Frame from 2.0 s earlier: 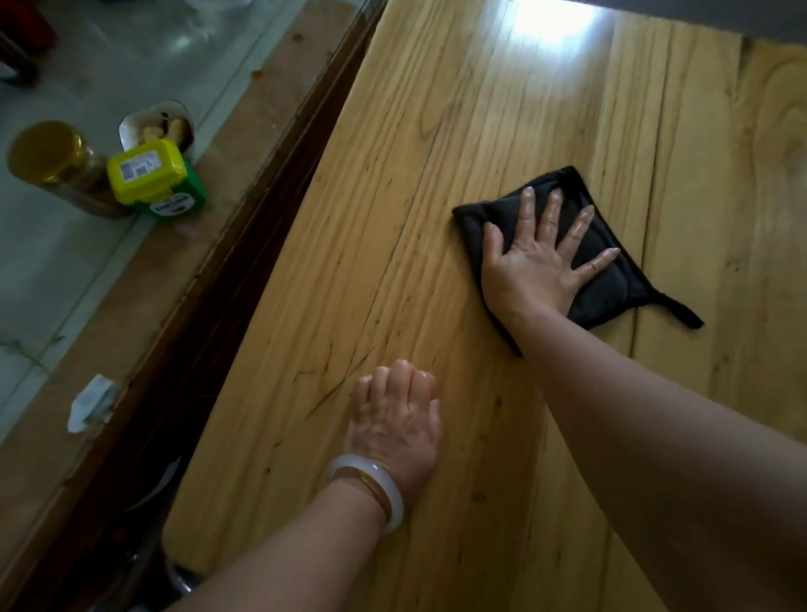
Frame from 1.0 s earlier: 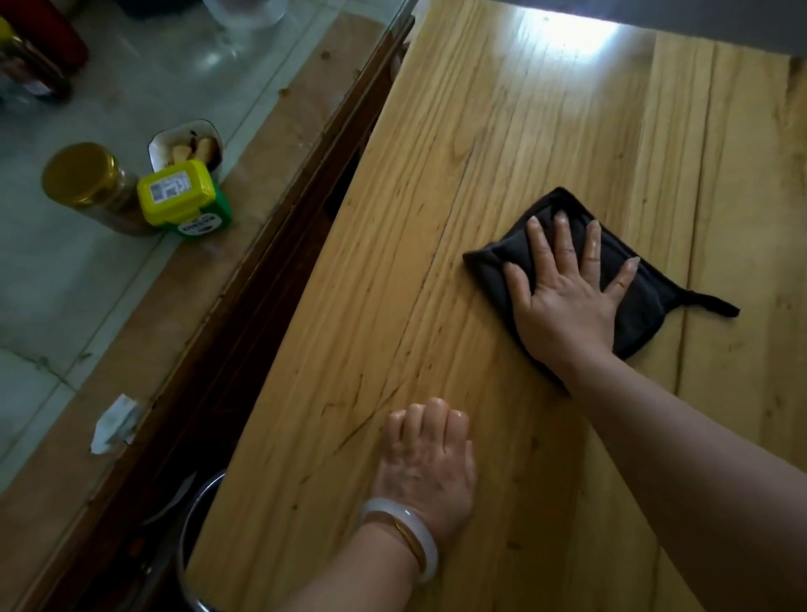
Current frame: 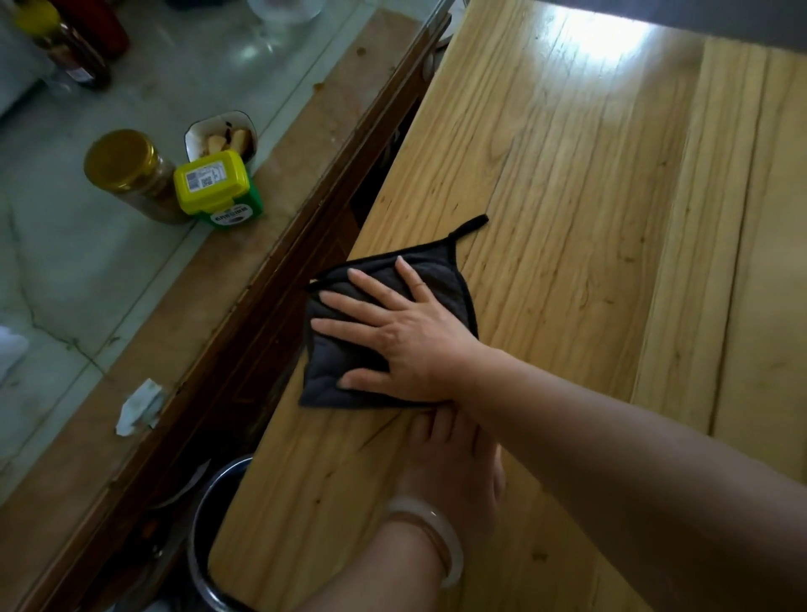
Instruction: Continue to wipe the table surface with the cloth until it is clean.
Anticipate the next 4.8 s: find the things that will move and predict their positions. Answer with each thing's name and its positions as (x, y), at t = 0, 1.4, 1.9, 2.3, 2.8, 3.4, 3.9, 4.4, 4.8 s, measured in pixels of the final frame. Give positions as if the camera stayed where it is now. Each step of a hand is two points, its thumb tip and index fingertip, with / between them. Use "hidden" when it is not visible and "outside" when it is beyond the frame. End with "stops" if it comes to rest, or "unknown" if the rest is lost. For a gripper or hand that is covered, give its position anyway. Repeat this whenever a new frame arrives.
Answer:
dark gray cleaning cloth: (388, 328) (484, 466) (413, 426) (360, 428) (353, 481) (371, 422) (385, 442) (380, 422) (344, 430)
left hand: (489, 481)/(477, 439) (440, 499)/(439, 423) (378, 458)/(366, 373) (325, 465)/(311, 382) (302, 452)/(275, 382) (306, 381)/(304, 363) (320, 514)/(340, 455) (363, 394)/(358, 333) (303, 419)/(288, 354)
right hand: (341, 372)/(316, 313) (476, 489)/(474, 428) (387, 428)/(419, 363) (337, 432)/(365, 365) (383, 450)/(406, 376) (427, 402)/(435, 398) (391, 509)/(419, 487) (372, 389)/(397, 332) (310, 404)/(330, 340)

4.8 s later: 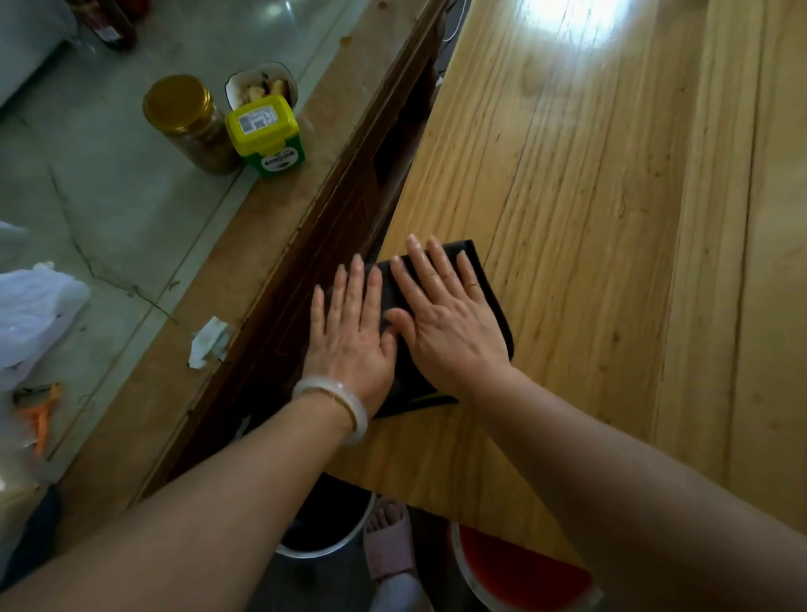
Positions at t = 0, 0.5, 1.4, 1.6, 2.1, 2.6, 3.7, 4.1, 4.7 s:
dark gray cleaning cloth: (422, 328) (418, 414) (502, 433) (531, 383) (562, 407) (640, 495) (667, 446) outside (743, 254)
left hand: (387, 320)/(367, 264) (400, 421)/(367, 368) (411, 338)/(419, 324) (421, 332)/(425, 331) (439, 337)/(425, 339) (446, 336)/(433, 346) (548, 331)/(536, 334) (592, 336)/(585, 343) (657, 337)/(633, 328)
right hand: (392, 305)/(402, 252) (408, 402)/(407, 356) (420, 444)/(456, 371) (459, 394)/(467, 324) (490, 394)/(523, 331) (579, 535)/(563, 444) (598, 451)/(597, 381) (733, 438)/(721, 369) (692, 215)/(740, 179)

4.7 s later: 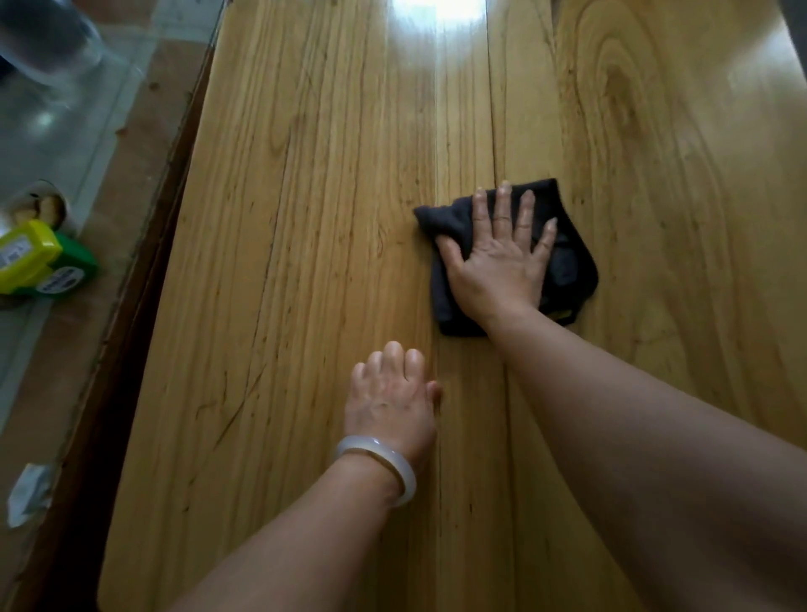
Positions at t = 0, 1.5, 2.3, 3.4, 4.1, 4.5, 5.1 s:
dark gray cleaning cloth: (507, 259) (560, 556) (764, 518) (685, 285) outside outside outside
left hand: (434, 372)/(418, 365) (432, 378)/(408, 372) (577, 407)/(546, 401) (571, 412)/(536, 414) (565, 415)/(537, 415) (568, 411)/(537, 401) (555, 422)/(544, 415)
right hand: (447, 236)/(484, 188) (487, 589)/(490, 494) (679, 491)/(693, 422) (624, 272)/(638, 219) outside outside outside

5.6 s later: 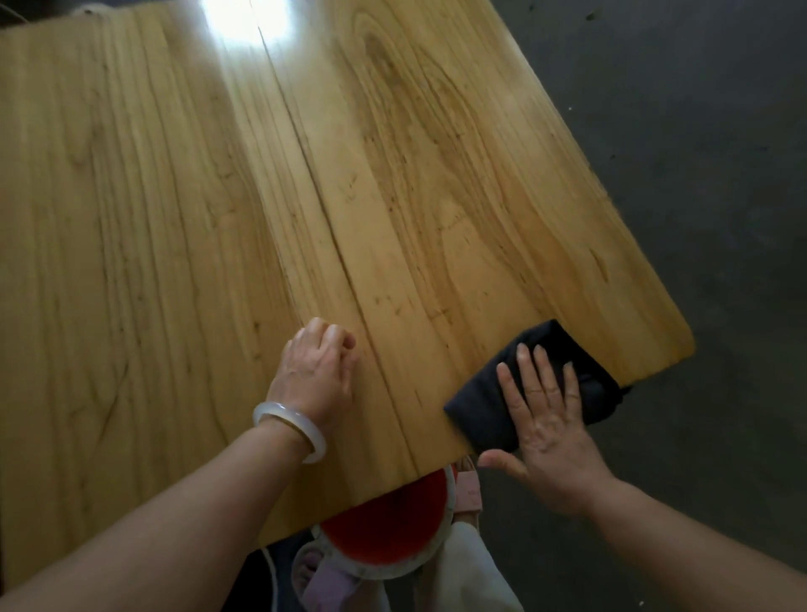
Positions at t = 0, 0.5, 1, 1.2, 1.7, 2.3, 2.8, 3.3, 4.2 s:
dark gray cleaning cloth: (536, 394) (425, 427) (230, 502) (148, 530) (47, 541) (46, 499) (2, 506) outside outside
left hand: (353, 346)/(352, 345) (238, 412)/(247, 407) (88, 509)/(101, 495) (19, 540)/(18, 526) outside outside/(53, 552) outside outside outside
right hand: (476, 444)/(502, 366) (424, 479)/(372, 411) (209, 571)/(146, 510) (121, 601)/(50, 546) outside (64, 426)/(95, 350) (52, 447)/(53, 424) (123, 435)/(23, 370) outside

